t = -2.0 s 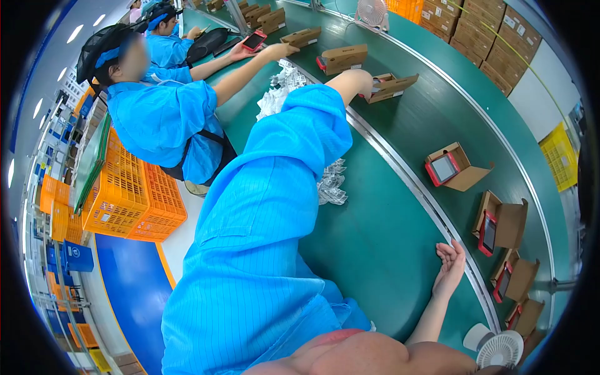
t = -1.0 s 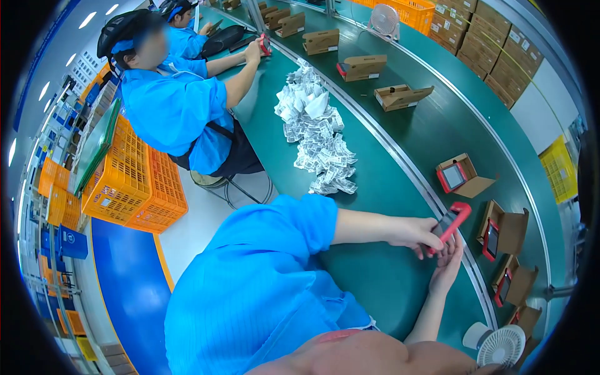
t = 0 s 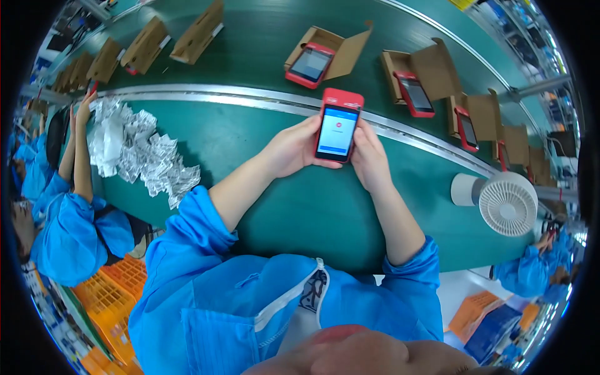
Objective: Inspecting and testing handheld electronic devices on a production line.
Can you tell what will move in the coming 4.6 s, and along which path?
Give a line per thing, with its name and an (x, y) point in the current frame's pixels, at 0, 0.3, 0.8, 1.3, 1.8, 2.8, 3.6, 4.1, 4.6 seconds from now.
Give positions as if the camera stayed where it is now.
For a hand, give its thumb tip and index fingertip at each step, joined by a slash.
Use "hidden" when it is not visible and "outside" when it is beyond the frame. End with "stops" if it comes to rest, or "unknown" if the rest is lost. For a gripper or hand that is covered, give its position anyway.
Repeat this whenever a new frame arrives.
left hand: (318, 113)/(342, 116) (327, 139)/(340, 114) (323, 148)/(335, 113) (320, 153)/(334, 114) (324, 154)/(333, 115) (322, 150)/(330, 114) unknown
right hand: (362, 127)/(348, 113) (351, 141)/(348, 115) (344, 144)/(344, 115) (345, 142)/(341, 115) (344, 136)/(339, 117) (347, 126)/(336, 118) (342, 127)/(334, 116) (346, 124)/(334, 117) (347, 120)/(332, 116)

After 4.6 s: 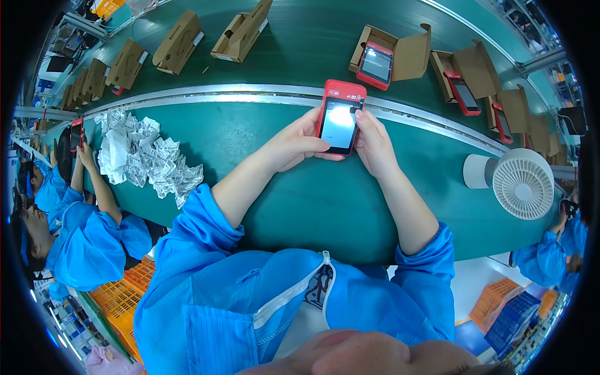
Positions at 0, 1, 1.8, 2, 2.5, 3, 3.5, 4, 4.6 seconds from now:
red handheld terminal: (340, 118) (180, 91) (244, 52) (247, 51) (281, 52) stops
left hand: (333, 144)/(341, 104) (159, 87)/(190, 80) (220, 55)/(245, 54) (220, 54)/(246, 53) (297, 106)/(304, 109) (330, 152)/(334, 147) stops
right hand: (362, 109)/(345, 105) (364, 105)/(329, 110) (351, 109)/(320, 113) (351, 109)/(318, 113) (355, 110)/(326, 111) (316, 139)/(311, 127) (321, 129)/(311, 126) (321, 123)/(312, 122) (316, 122)/(308, 124)

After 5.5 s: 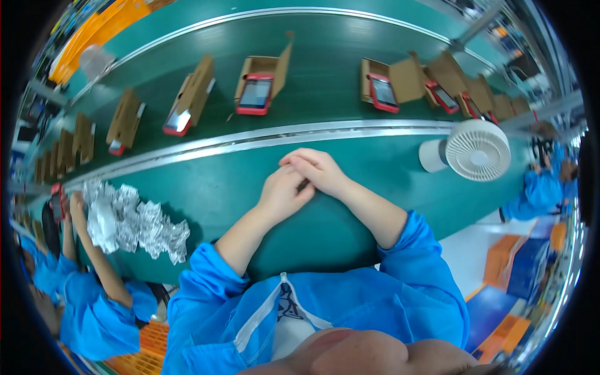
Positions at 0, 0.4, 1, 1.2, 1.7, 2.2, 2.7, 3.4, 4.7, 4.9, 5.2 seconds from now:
left hand: (315, 185)/(314, 178) (311, 183)/(312, 177) (315, 184)/(313, 176) (313, 181)/(313, 173) (308, 182)/(307, 176) (314, 183)/(312, 177) (309, 180)/(311, 173) (313, 178)/(316, 175) stops
right hand: (299, 160)/(290, 164) (297, 161)/(289, 164) (299, 158)/(290, 162) (297, 159)/(289, 162) (293, 160)/(284, 162) (298, 159)/(289, 162) (296, 155)/(288, 160) (304, 148)/(295, 154) (300, 147)/(292, 152) (301, 145)/(292, 153) (306, 147)/(297, 148)

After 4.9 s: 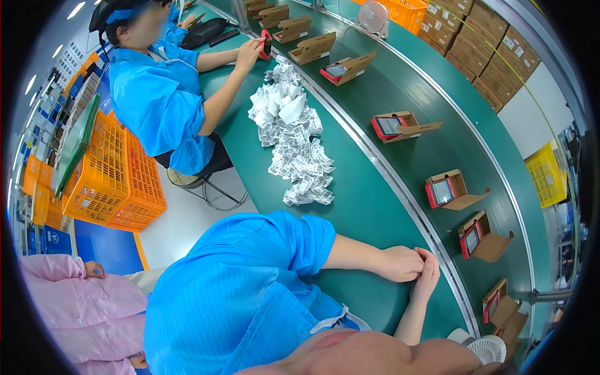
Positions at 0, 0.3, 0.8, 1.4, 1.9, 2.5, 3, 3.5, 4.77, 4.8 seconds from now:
red handheld terminal: (441, 192) (441, 192) (441, 192) (450, 195) (444, 220) (443, 230) (443, 238) stops
left hand: (419, 275)/(419, 273) (417, 278)/(416, 277) (413, 276)/(410, 276) (423, 229)/(425, 229) (426, 206)/(441, 217) (422, 239)/(435, 218) (427, 231)/(435, 224) (415, 240)/(436, 226) (411, 247)/(434, 226) (412, 248)/(434, 226)
right hand: (435, 255)/(423, 251) (436, 259)/(428, 252) (438, 214)/(424, 212) (454, 219)/(443, 215) (435, 243)/(429, 235) (430, 244)/(438, 226) (431, 243)/(432, 230) stops

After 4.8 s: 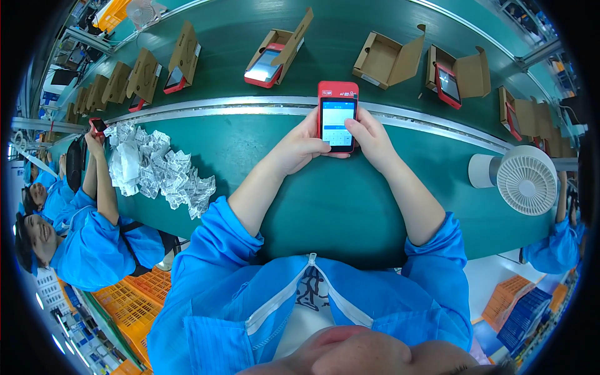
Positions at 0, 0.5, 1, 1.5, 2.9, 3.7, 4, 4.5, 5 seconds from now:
red handheld terminal: (337, 117) (335, 118) (333, 118) (328, 116) (420, 76) stops
red handheld terminal: (265, 66) (265, 66) (265, 66) (265, 66) (265, 66) (285, 98) (313, 111) (325, 112) (327, 115)
left hand: (334, 147)/(342, 102) (332, 145)/(339, 100) (330, 143)/(338, 102) (324, 126)/(335, 100) (343, 137)/(331, 156) (279, 91)/(315, 82) (317, 124)/(331, 94) (331, 140)/(337, 101) (323, 141)/(338, 101)
right hand: (350, 118)/(342, 112) (348, 120)/(342, 112) (349, 118)/(341, 111) (361, 107)/(342, 111) (335, 84)/(323, 97) (343, 117)/(337, 116) (347, 115)/(349, 92) (347, 119)/(344, 99) (363, 95)/(347, 98)

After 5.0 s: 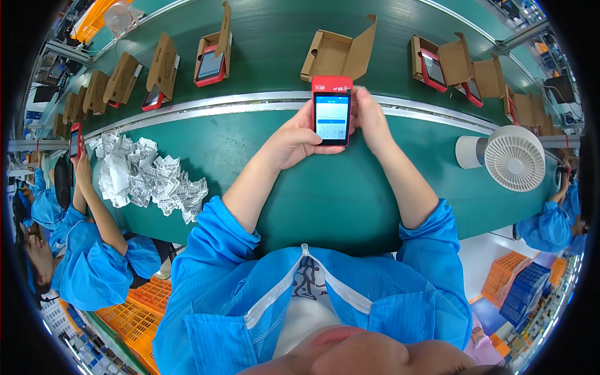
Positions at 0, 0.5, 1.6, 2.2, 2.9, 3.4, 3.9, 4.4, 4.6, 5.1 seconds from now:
red handheld terminal: (332, 112) (332, 114) (333, 114) (334, 115) (354, 78) (383, 63) stops
red handheld terminal: (209, 67) (209, 67) (209, 67) (209, 67) (209, 67) (209, 67) (217, 69) (211, 80) (234, 94) (312, 110)
left hand: (323, 139)/(335, 95) (326, 140)/(336, 96) (324, 143)/(332, 97) (324, 134)/(332, 95) (310, 102)/(334, 89) (327, 129)/(335, 126) (330, 151)/(333, 156) (333, 130)/(340, 133) (294, 90)/(325, 86) (311, 117)/(329, 93)
right hand: (363, 88)/(344, 90) (362, 103)/(344, 100) (342, 117)/(337, 103) (351, 109)/(339, 105) (389, 97)/(373, 108) (379, 79)/(361, 97) (284, 64)/(273, 75) (321, 71)/(310, 85) (344, 96)/(334, 105) (344, 113)/(338, 97)

